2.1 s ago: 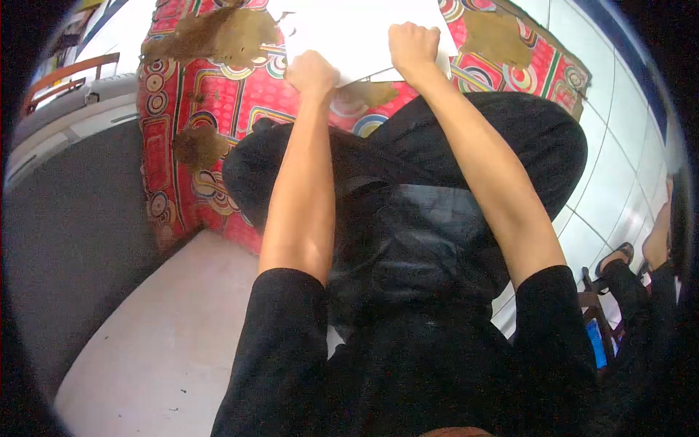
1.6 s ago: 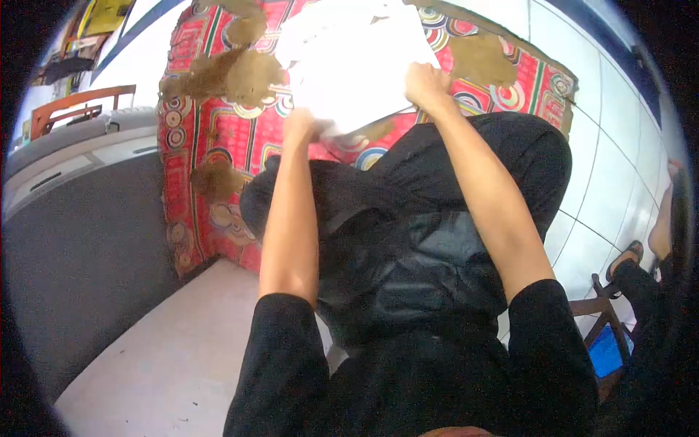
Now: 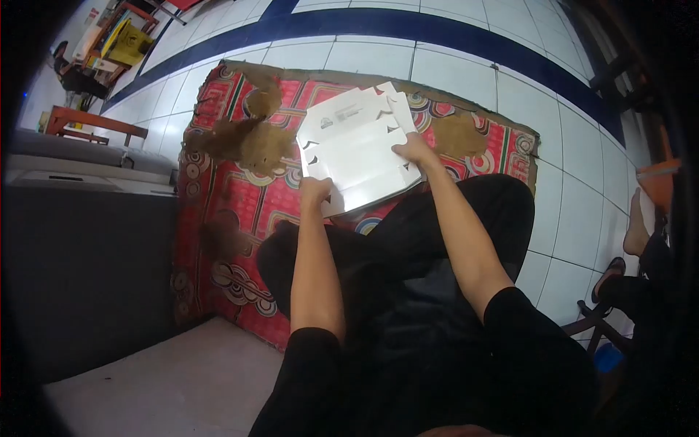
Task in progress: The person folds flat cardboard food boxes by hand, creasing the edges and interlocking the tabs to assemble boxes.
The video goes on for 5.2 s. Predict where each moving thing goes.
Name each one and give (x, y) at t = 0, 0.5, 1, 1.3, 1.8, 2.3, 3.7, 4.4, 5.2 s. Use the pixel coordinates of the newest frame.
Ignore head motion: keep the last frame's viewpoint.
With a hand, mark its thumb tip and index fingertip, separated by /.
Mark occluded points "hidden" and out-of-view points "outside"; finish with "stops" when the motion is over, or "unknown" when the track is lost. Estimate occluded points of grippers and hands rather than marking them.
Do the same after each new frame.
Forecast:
red and white cardboard food box: (356, 153) (356, 155) (351, 154) (355, 159) (359, 159) (361, 152) (372, 165) (369, 165) (345, 142)
left hand: (326, 181)/(321, 189) (327, 188)/(321, 186) (322, 182)/(313, 181) (326, 177)/(315, 178) (328, 183)/(320, 181) (333, 176)/(325, 170) (330, 166)/(320, 170) (341, 155)/(341, 153) (357, 181)/(340, 170)
right hand: (391, 148)/(397, 143) (393, 151)/(402, 142) (381, 145)/(382, 148) (387, 146)/(386, 145) (395, 150)/(400, 143) (392, 124)/(401, 126) (396, 137)/(406, 129) (386, 136)/(385, 137) (398, 176)/(384, 155)

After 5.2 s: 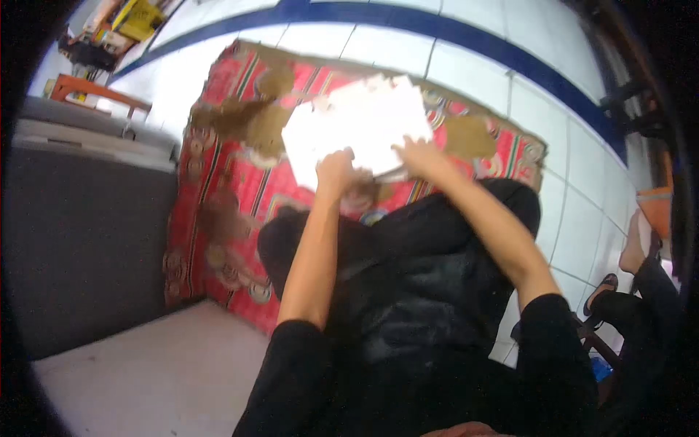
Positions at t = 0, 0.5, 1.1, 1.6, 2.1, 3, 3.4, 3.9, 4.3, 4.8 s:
red and white cardboard food box: (358, 131) (358, 131) (363, 123) (354, 125) (332, 100) (333, 114) (319, 87) (348, 118) (343, 118) (347, 113)
left hand: (367, 171)/(350, 159) (371, 161)/(367, 160) (366, 135)/(368, 128) (369, 138)/(373, 131) (357, 110)/(347, 91) (383, 113)/(377, 107) (350, 101)/(334, 86) (365, 106)/(352, 93) (374, 108)/(367, 99) (371, 110)/(366, 101)
right hand: (408, 170)/(396, 148) (403, 149)/(401, 143) (393, 132)/(393, 126) (384, 141)/(384, 128) (371, 139)/(376, 118) (389, 128)/(392, 115) (373, 154)/(377, 109) (388, 129)/(382, 103) (395, 124)/(389, 106) (392, 128)/(384, 114)

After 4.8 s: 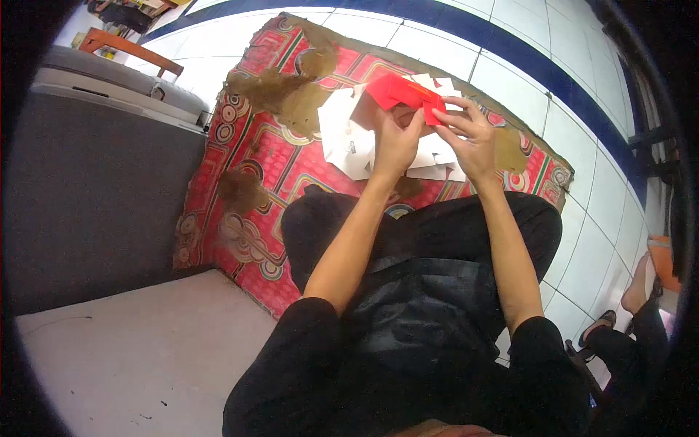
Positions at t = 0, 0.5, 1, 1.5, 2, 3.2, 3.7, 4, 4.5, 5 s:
red and white cardboard food box: (395, 104) (403, 89) (439, 112) (433, 110) (356, 86) (242, 201) stops
red and white cardboard food box: hidden hidden (366, 119) (366, 119) (366, 119) (386, 123) (390, 104) (384, 105) (379, 105) (393, 93)
left hand: (424, 106)/(419, 95) (427, 122)/(424, 102) (413, 123)/(417, 109) (413, 124)/(415, 115) (353, 104)/(356, 92) (401, 167)/(400, 160) (393, 122)/(396, 116) (400, 129)/(409, 123) (401, 134)/(413, 127) (393, 129)/(398, 115)
right hand: (439, 127)/(434, 111) (437, 136)/(442, 110) (466, 106)/(461, 102) (445, 116)/(452, 105) (436, 122)/(440, 93) (428, 170)/(428, 165) (443, 129)/(443, 122) (428, 130)/(430, 124) (416, 138)/(419, 131) (419, 130)/(429, 110)

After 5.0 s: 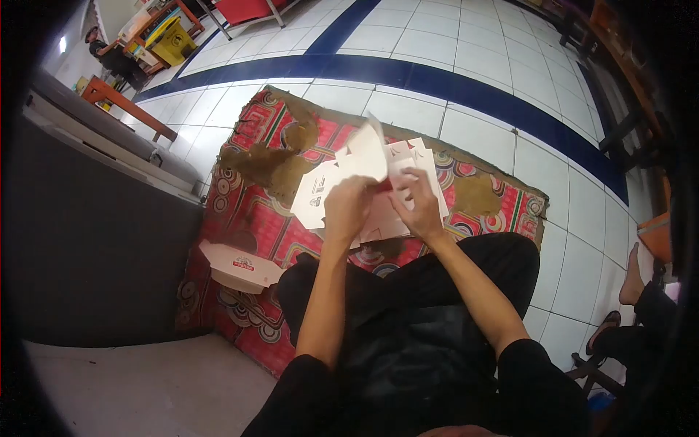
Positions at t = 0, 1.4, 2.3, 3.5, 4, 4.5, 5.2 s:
red and white cardboard food box: (366, 166) (335, 188) (327, 181) (340, 191) (339, 175) (408, 175) (388, 180)
left hand: (370, 197)/(373, 184) (388, 185)/(380, 174) (373, 181)/(358, 168) (367, 181)/(354, 164) (390, 189)/(379, 168) (390, 211)/(394, 188) (379, 191)/(377, 186)
right hand: (392, 196)/(399, 177) (401, 199)/(395, 185) (392, 221)/(389, 177) (397, 194)/(389, 185) (400, 191)/(398, 176) (423, 174)/(417, 170) (402, 191)/(403, 178)

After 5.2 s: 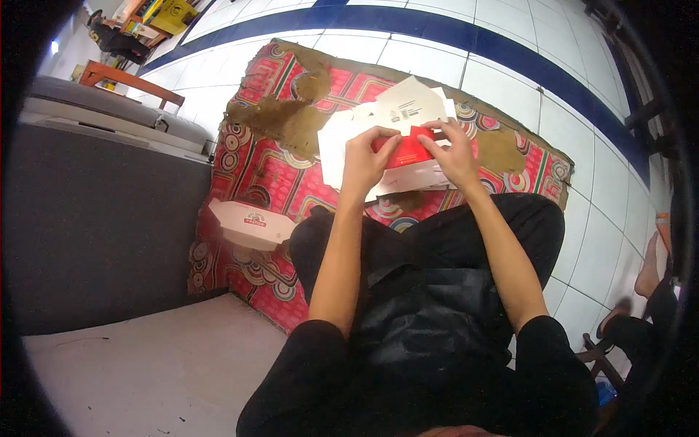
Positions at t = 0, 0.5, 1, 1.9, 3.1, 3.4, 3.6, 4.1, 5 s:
red and white cardboard food box: (406, 129) (381, 122) (207, 254) (262, 271) stops
red and white cardboard food box: (344, 147) (344, 147) (344, 147) (383, 141) (377, 116) (378, 117) (389, 121) (384, 130) (353, 130)
left hand: (397, 139)/(395, 134) (372, 155)/(353, 110) (233, 257)/(198, 236) (407, 178)/(406, 178) (380, 132)/(392, 113) (394, 139)/(399, 130) (397, 144)/(403, 135) (401, 154)/(408, 145) (420, 139)/(415, 129)
right hand: (421, 139)/(423, 126) (429, 139)/(428, 104) (414, 179)/(411, 177) (438, 180)/(441, 163) (437, 126)/(435, 124) (429, 135)/(426, 129) (435, 131)/(433, 122) (417, 154)/(415, 140) (423, 145)/(424, 134)

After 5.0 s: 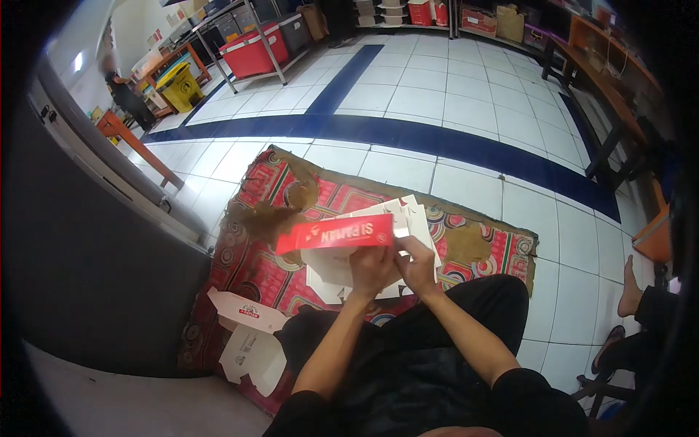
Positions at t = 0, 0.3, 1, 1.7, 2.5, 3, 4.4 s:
red and white cardboard food box: (339, 243) (342, 232) (320, 210) (341, 241) (348, 251) (395, 230) (363, 248)
left hand: (392, 246)/(388, 238) (386, 239)/(380, 235) (369, 235)/(358, 215) (368, 233)/(361, 225) (390, 242)/(388, 235) (386, 263)/(393, 245) (374, 254)/(377, 247)
right hand: (395, 250)/(395, 241) (392, 255)/(392, 248) (381, 271)/(387, 231) (405, 234)/(409, 227) (399, 246)/(398, 234) (408, 238)/(402, 227) (385, 258)/(385, 249)

